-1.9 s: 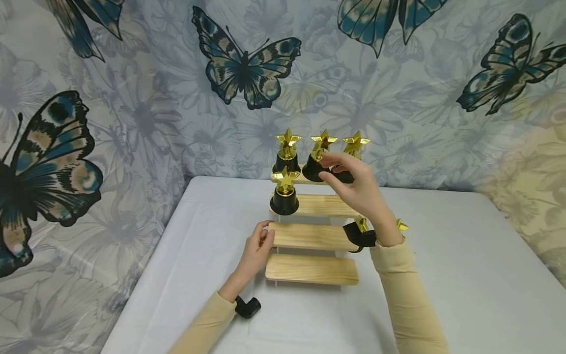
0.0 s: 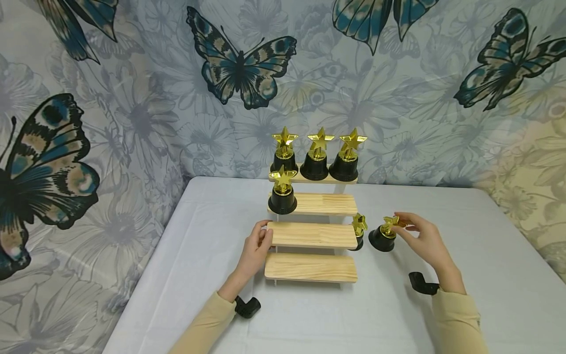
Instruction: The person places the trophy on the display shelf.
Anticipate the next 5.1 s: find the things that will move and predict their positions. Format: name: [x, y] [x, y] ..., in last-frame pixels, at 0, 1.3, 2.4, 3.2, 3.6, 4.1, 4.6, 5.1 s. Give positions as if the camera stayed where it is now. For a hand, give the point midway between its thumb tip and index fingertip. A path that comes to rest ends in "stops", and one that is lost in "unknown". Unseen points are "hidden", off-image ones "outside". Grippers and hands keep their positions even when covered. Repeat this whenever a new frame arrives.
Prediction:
gold star trophy with black base: [386, 234] [393, 223] [372, 198] [323, 197] [316, 195] [312, 194] stops
right hand: [403, 221] [413, 211] [395, 183] [340, 181] [329, 179] [325, 176] [324, 175] [333, 173]

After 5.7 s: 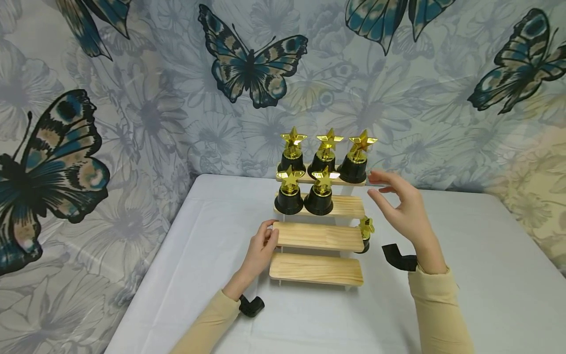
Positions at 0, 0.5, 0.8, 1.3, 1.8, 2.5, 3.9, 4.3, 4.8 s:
gold star trophy with black base: [364, 235] [364, 235] [364, 235] [364, 234] [364, 234] [366, 236] [388, 203] [373, 199] [359, 197]
right hand: [379, 184] [383, 206] [379, 216] [373, 223] [372, 224] [374, 224] [407, 190] [390, 183] [374, 183]

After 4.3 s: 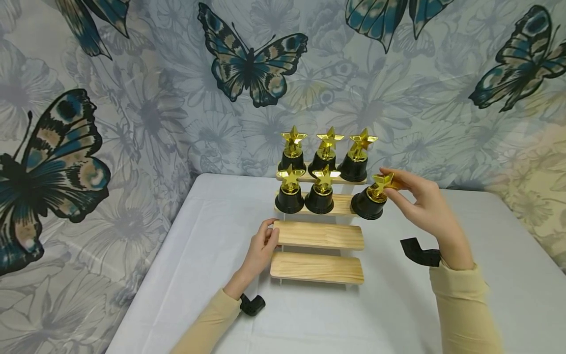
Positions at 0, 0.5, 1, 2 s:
gold star trophy with black base: [373, 198] [360, 196] [354, 196] [353, 196]
right hand: [391, 182] [375, 181] [368, 178] [367, 177]

